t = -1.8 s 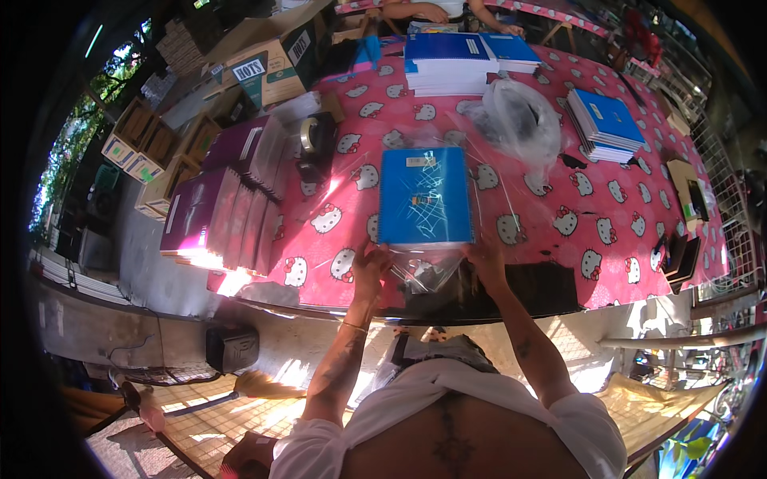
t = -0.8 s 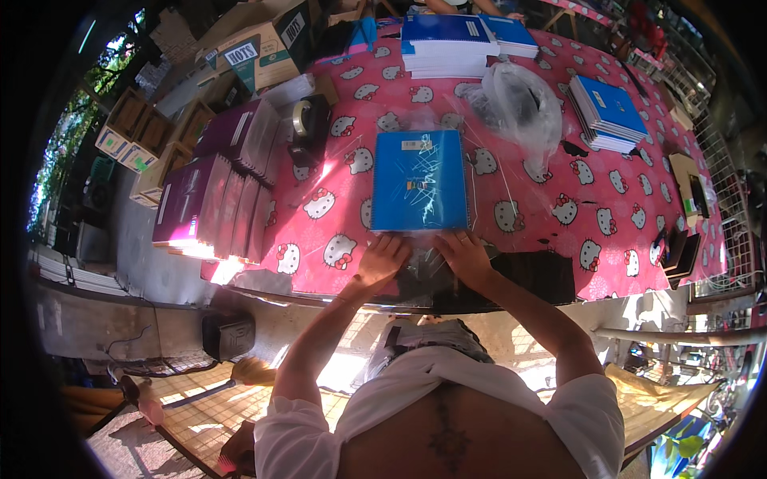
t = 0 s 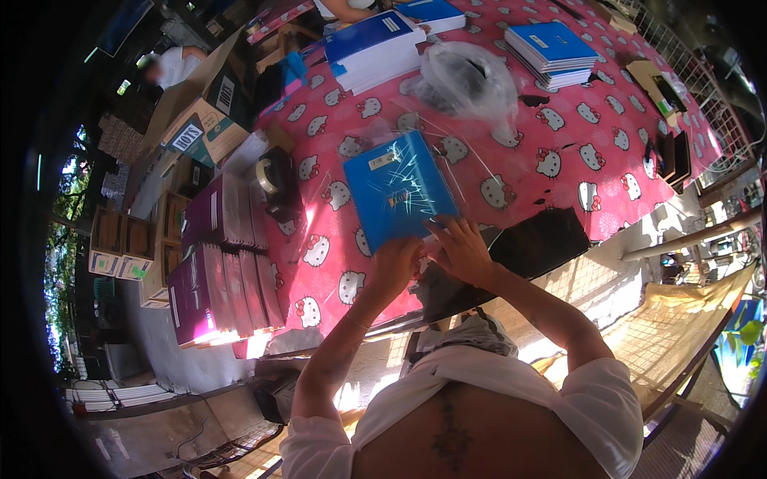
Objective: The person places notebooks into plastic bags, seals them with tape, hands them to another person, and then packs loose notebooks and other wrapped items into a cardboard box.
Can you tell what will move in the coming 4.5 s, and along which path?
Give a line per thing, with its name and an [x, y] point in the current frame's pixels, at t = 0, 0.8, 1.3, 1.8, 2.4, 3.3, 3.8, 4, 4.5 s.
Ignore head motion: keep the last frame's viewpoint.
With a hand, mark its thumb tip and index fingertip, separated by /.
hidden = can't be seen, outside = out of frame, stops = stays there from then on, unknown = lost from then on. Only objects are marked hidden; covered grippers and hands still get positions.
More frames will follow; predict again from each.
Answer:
plastic-wrapped notebook stack with blue and purple covers: [400, 194] [400, 193] [401, 194] [398, 191] [397, 194] [398, 190] [402, 195] [399, 184] [331, 234]
left hand: [420, 253]/[421, 246] [293, 200]/[273, 194] [276, 218]/[278, 217] [418, 228]/[407, 221] [271, 203]/[274, 206] [416, 218]/[404, 219] [364, 181]/[358, 187] [353, 185]/[340, 170] [379, 272]/[322, 265]
right hand: [441, 240]/[441, 223] [434, 224]/[455, 177] [437, 225]/[454, 177] [431, 225]/[453, 175] [429, 227]/[444, 175] [426, 228]/[449, 173] [415, 177]/[430, 156] [442, 168]/[449, 138] [357, 254]/[357, 197]

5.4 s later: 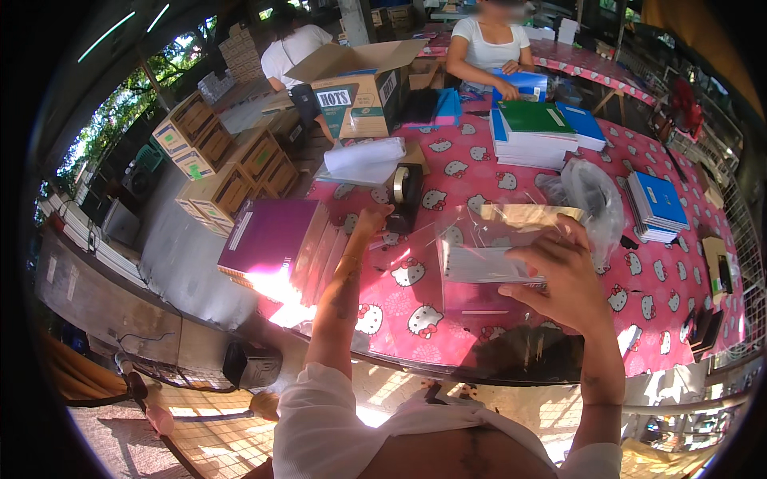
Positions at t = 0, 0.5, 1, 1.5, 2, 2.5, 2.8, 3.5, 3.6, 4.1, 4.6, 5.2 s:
plastic-wrapped notebook stack with blue and purple covers: [497, 263] [474, 267] [484, 276] [501, 283] [494, 286] [484, 280] [495, 280] [496, 277] [495, 275] [494, 277] [496, 278] [489, 282]
left hand: [391, 206]/[391, 212] [382, 220]/[379, 221] [454, 229]/[462, 222] [482, 233]/[487, 229] [511, 261]/[522, 220] [448, 223]/[450, 212] [470, 256]/[482, 226] [483, 243]/[479, 213] [479, 257]/[475, 241] [388, 211]/[386, 214] [379, 221]/[374, 219] [492, 266]/[491, 272]
right hand: [508, 291]/[517, 258] [446, 269]/[456, 231] [468, 280]/[475, 248] [539, 303]/[551, 257] [517, 321]/[506, 275] [506, 227]/[498, 213] [535, 238]/[505, 204] [526, 255]/[527, 233] [523, 256]/[519, 237] [523, 249]/[521, 234] [526, 248]/[523, 235] [521, 252]/[524, 228]

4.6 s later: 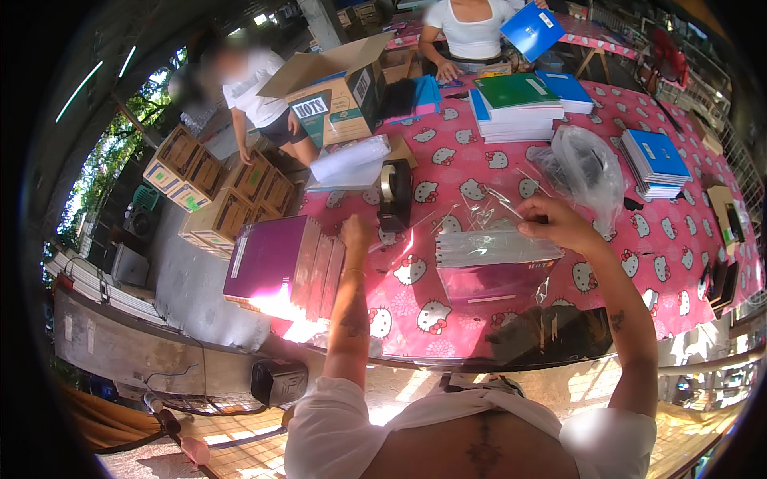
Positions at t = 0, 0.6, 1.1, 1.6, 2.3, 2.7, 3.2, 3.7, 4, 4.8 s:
plastic-wrapped notebook stack with blue and purple covers: [495, 266] [491, 269] [489, 255] [322, 251] [255, 242] [255, 242] [255, 242] hidden hidden hidden
stack of spiral notebooks with blue cover: [657, 156] [657, 156] [657, 156] [657, 156] [657, 156] [657, 156] [658, 159] [679, 145] [579, 287] [522, 296]
clear plastic wrapping sheet: hidden hidden hidden [439, 288] [503, 245] [535, 237] [526, 224] stops
left hand: [372, 223]/[367, 222] [492, 251]/[493, 257] [428, 279]/[419, 231] [262, 302]/[248, 280] [313, 257]/[273, 240] [500, 297]/[483, 270] [505, 256]/[495, 236] [572, 220]/[552, 181] [516, 318]/[513, 272] [520, 305]/[485, 234]
right hand: [521, 230]/[517, 216] [517, 235]/[517, 208] [525, 258]/[528, 240] [324, 170]/[325, 180] [494, 304]/[490, 257] [639, 172]/[645, 168] [675, 159]/[680, 167] [681, 144]/[687, 101] [618, 299]/[635, 221] [538, 313]/[562, 263]

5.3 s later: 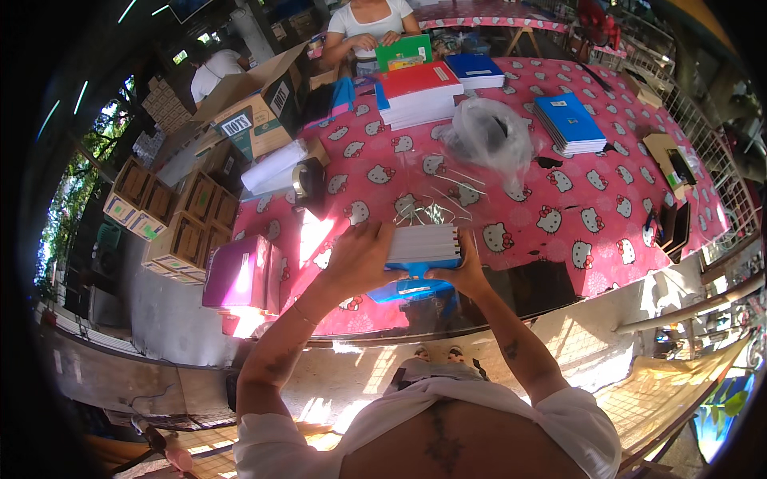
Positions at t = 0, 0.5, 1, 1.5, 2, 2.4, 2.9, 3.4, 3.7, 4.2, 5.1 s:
stack of spiral notebooks with blue cover: [416, 261] [400, 233] [417, 226] stops
clear plastic wrapping sheet: [431, 204] [431, 204] [431, 204] [431, 204] [418, 279] [414, 277] [421, 220] [428, 215] [423, 211] [424, 218] [412, 222]
left hand: [408, 270]/[391, 211] [367, 228]/[367, 228] [392, 224]/[378, 232] [383, 224]/[369, 233] [371, 324]/[371, 319] [371, 329]/[368, 320] [355, 203]/[351, 205] [410, 164]/[412, 157] [408, 165]/[401, 158] [402, 211]/[406, 199] [421, 241]/[416, 226]
right hand: [425, 276]/[442, 229] [452, 222]/[450, 222] [454, 211]/[454, 218] [455, 210]/[455, 216] [467, 312]/[468, 310] [467, 316]/[468, 311] [394, 285]/[389, 256] [390, 285]/[392, 256] [390, 284]/[390, 255] [390, 282]/[390, 250] [312, 249]/[311, 244]

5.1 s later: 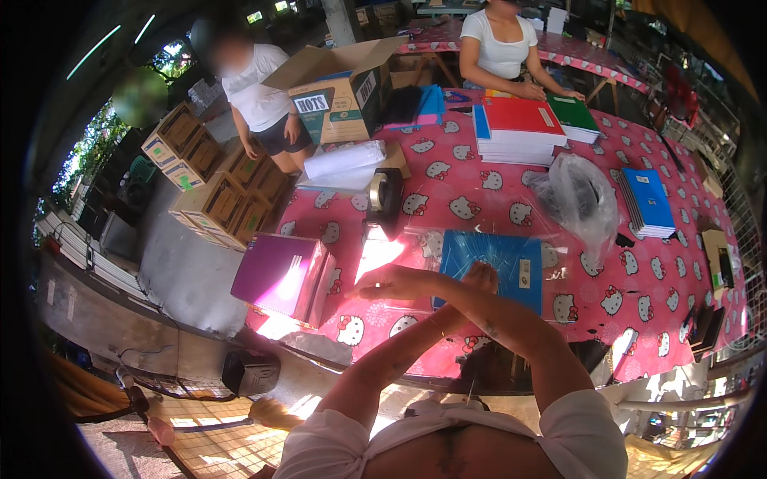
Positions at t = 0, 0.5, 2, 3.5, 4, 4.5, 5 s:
clear plastic wrapping sheet: [489, 263] [503, 269] [496, 271] [500, 301] stops
left hand: [495, 289]/[495, 272] [492, 278]/[495, 272] [397, 242]/[393, 244] [450, 386]/[444, 334] [467, 385]/[472, 351] [453, 385]/[455, 353] [455, 364]/[459, 348]
right hand: [384, 271]/[383, 262] [472, 326]/[492, 290] [502, 320]/[514, 287] [517, 386]/[541, 340] [503, 372]/[512, 350] [509, 380]/[517, 360] [516, 362]/[517, 354]

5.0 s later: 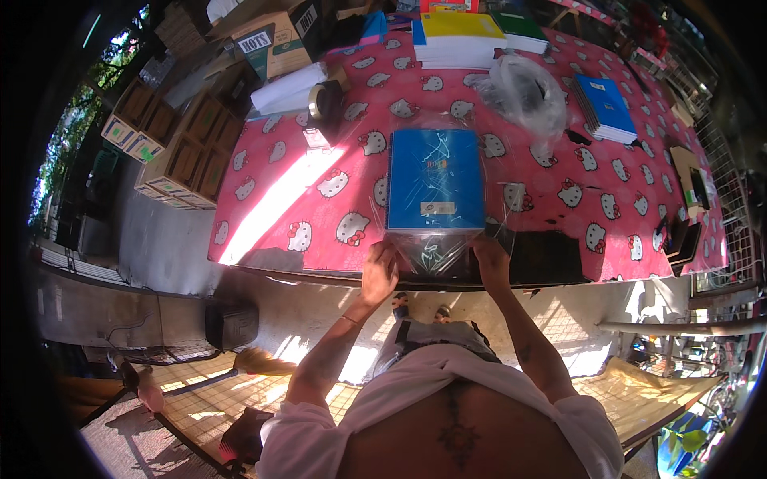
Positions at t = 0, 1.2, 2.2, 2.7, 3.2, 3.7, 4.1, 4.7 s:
stack of spiral notebooks with blue cover: [436, 180] [436, 180] [436, 180] [446, 192] [451, 192] [438, 186] [437, 192] [412, 173]
clear plastic wrapping sheet: [436, 194] [434, 191] [434, 168] [441, 179] [447, 180] [443, 176] [442, 178] [400, 138]
left hand: [404, 261]/[404, 242] [411, 256]/[416, 241] [436, 219]/[435, 216] [313, 127]/[314, 129] [336, 139]/[334, 141] [432, 213]/[428, 194] [401, 157]/[396, 160] [397, 208]/[357, 178]
right hand: [468, 254]/[468, 246] [462, 254]/[453, 238] [453, 226]/[460, 206] [457, 227]/[493, 198] [464, 229]/[501, 199] [452, 228]/[490, 197] [461, 174]/[477, 165] [420, 182]/[442, 149]

